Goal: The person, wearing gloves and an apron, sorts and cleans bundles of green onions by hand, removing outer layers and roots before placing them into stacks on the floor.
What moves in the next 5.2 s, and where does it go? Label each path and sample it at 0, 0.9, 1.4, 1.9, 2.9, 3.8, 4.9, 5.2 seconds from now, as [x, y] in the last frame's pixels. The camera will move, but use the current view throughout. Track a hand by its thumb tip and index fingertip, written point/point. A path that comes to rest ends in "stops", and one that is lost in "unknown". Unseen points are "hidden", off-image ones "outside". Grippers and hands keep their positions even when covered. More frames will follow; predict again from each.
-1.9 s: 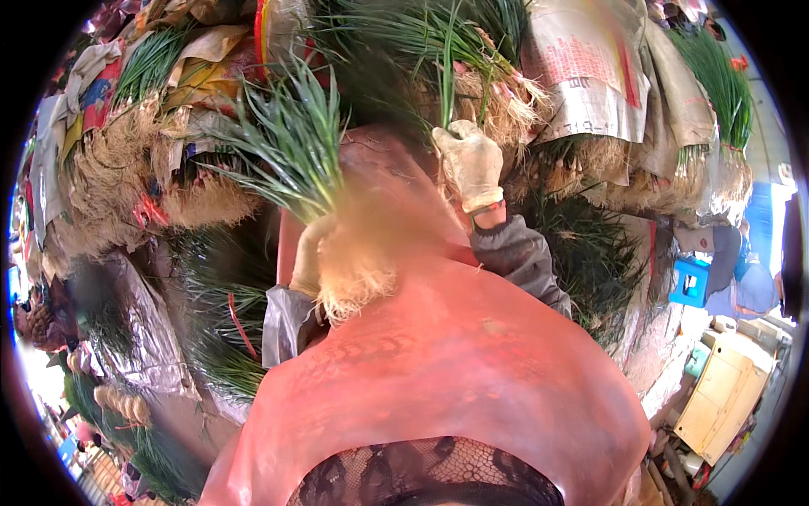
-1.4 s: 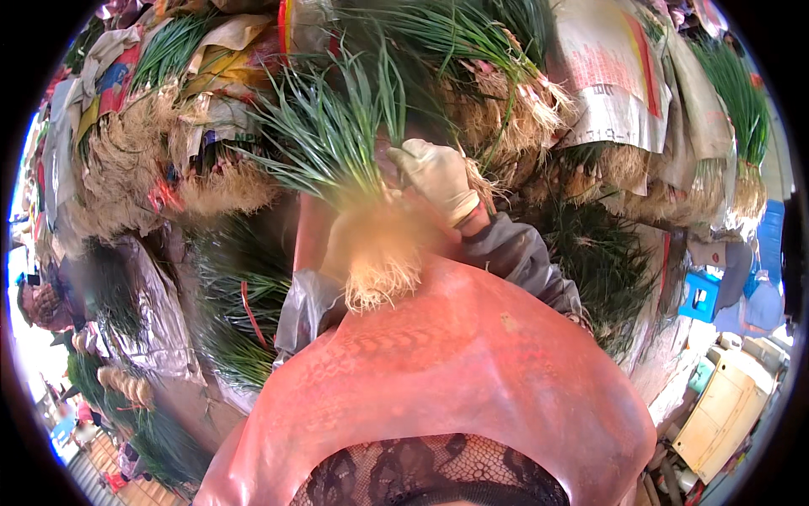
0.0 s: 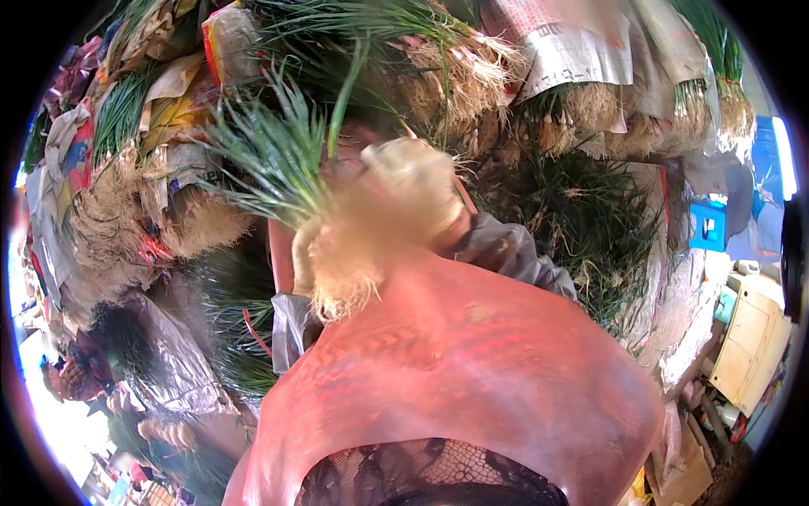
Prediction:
thick bunch of green onions: [316, 209] [254, 175] [280, 200] [309, 197] [289, 212] [316, 200] [295, 213] [322, 194]
left hand: [318, 221]/[340, 203] [295, 211]/[318, 186] [282, 226]/[302, 191] [304, 215]/[318, 185] [287, 218]/[312, 207] [300, 209]/[323, 189] [311, 216]/[337, 193] [326, 202]/[354, 189]
right hand: [377, 171]/[376, 155] [570, 228]/[568, 231] [401, 128]/[416, 123] [352, 151]/[343, 159] [331, 176]/[322, 165] [338, 121]/[337, 125] [391, 145]/[395, 145] [365, 183]/[359, 177]

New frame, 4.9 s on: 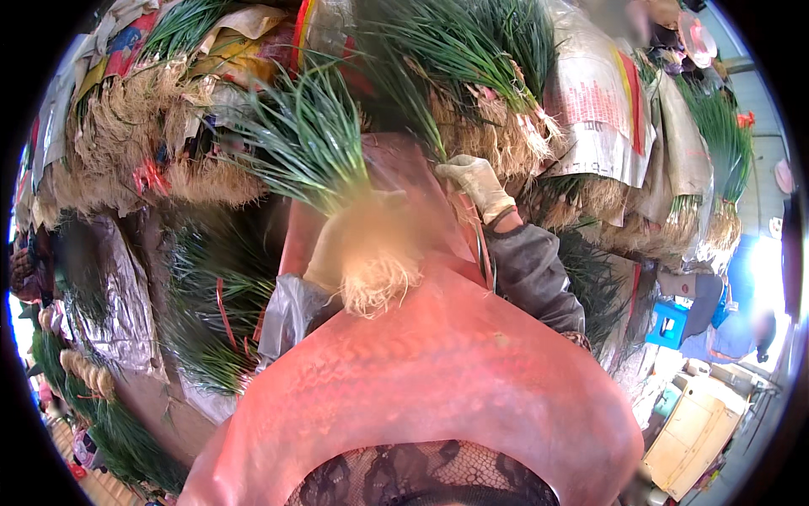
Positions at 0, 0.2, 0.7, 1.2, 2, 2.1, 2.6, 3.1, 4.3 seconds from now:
thick bunch of green onions: [346, 196] [373, 190] [361, 192] [352, 195] [368, 197] [359, 197] [324, 181] [361, 186] [328, 201]
left hand: [364, 205]/[390, 194] [378, 198]/[400, 198] [367, 192]/[390, 191] [351, 197]/[378, 193] [344, 191]/[370, 182] [337, 192]/[363, 181] [318, 187]/[343, 171] [332, 185]/[352, 173] [328, 210]/[351, 196]
right hand: [439, 173]/[441, 175] [411, 196]/[406, 189] [408, 167]/[397, 151] [437, 157]/[428, 151] [399, 176]/[408, 171] [394, 168]/[405, 166] [474, 211]/[481, 208] [400, 159]/[399, 158] [475, 214]/[479, 212]

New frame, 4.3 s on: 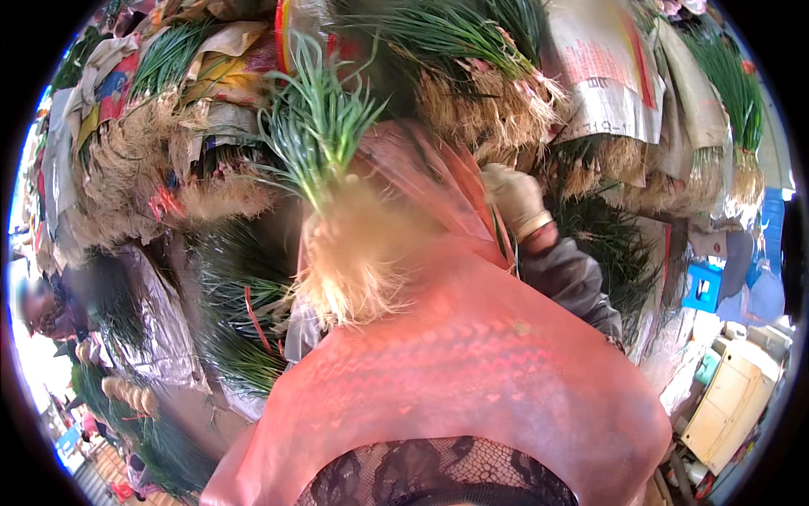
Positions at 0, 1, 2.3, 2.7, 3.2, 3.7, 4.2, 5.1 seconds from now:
thick bunch of green onions: [329, 200] [388, 153] [341, 119] [189, 391] [255, 401] [229, 387] [247, 365] [247, 365]
left hand: [329, 209]/[351, 191] [390, 153]/[416, 148] [369, 213]/[345, 181] [220, 371]/[204, 362] [294, 361]/[288, 375] [285, 356]/[271, 376] [262, 361]/[251, 378] [414, 177]/[433, 185]
right hand: [486, 190]/[490, 188] [418, 190]/[421, 143] [309, 174]/[296, 154] [221, 370]/[202, 349] [294, 303]/[295, 299] [304, 299]/[296, 299] [456, 85]/[460, 73] [421, 143]/[399, 98]

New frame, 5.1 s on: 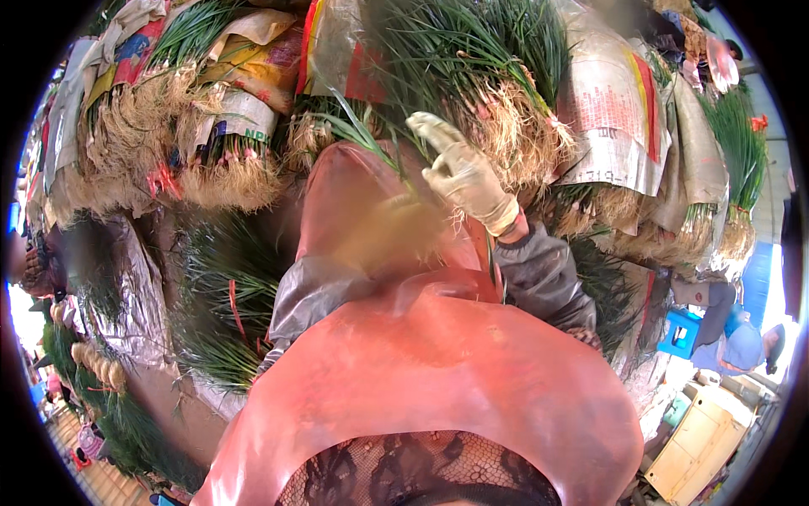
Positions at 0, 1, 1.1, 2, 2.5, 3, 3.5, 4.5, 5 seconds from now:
small bunch of green onions: [392, 171] [352, 178] [347, 179] [394, 212] [384, 214] [368, 216] [347, 190] [378, 196] [383, 200]
left hand: [418, 203]/[434, 213] [392, 201]/[404, 212] [395, 199]/[409, 204] [410, 227]/[423, 236] [398, 224]/[414, 239] [388, 241]/[405, 252] [391, 189]/[412, 198] [410, 211]/[425, 217] [413, 212]/[427, 209]
right hand: [430, 171]/[416, 124] [420, 149]/[429, 151] [411, 150]/[410, 159] [482, 190]/[493, 160] [445, 152]/[448, 151] [471, 185]/[469, 176] [433, 159]/[437, 161] [498, 213]/[503, 209] [492, 239]/[494, 227]

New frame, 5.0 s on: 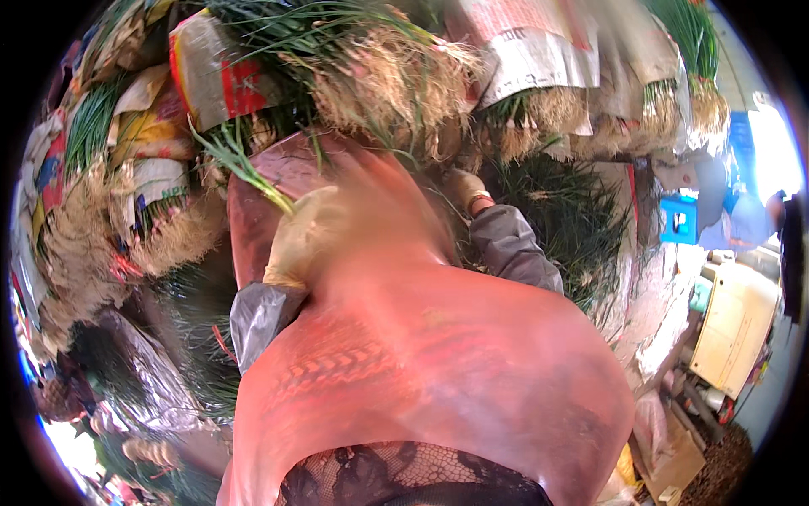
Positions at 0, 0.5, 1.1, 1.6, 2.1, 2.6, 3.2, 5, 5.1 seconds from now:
small bunch of green onions: [286, 205] [309, 195] [306, 197] [335, 171] [301, 181] [220, 122] [316, 162] [315, 175] [283, 184]
left hand: [319, 204]/[334, 194] [346, 195]/[360, 194] [335, 192]/[353, 195] [366, 195]/[379, 190] [317, 188]/[343, 203] [241, 93]/[274, 91] [338, 165]/[353, 166] [341, 201]/[347, 192] [316, 207]/[325, 193]
right hand: [443, 188]/[443, 175] [424, 193]/[420, 190] [401, 181]/[408, 180] [346, 149]/[344, 163] [312, 141]/[321, 139] [412, 28]/[426, 20] [343, 121]/[332, 130] [339, 154]/[351, 151] [349, 150]/[362, 151]

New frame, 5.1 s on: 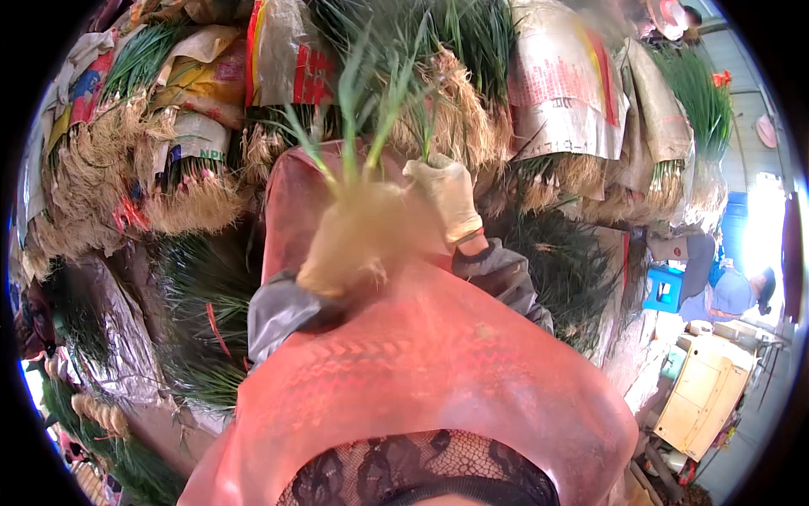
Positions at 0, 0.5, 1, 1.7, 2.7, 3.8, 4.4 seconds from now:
small bunch of green onions: [354, 180] [359, 200] [344, 204] [331, 212] [333, 204] [226, 155] [308, 125]
left hand: [383, 208]/[388, 199] [384, 224]/[394, 221] [371, 217]/[377, 224] [350, 226]/[365, 238] [346, 215]/[364, 235] [251, 144]/[284, 162] [352, 125]/[372, 125]
right hand: [408, 167]/[417, 171] [383, 194]/[371, 184] [372, 174]/[376, 173] [375, 176]/[368, 178] [363, 202]/[349, 172] [464, 209]/[472, 204] [407, 92]/[414, 90]

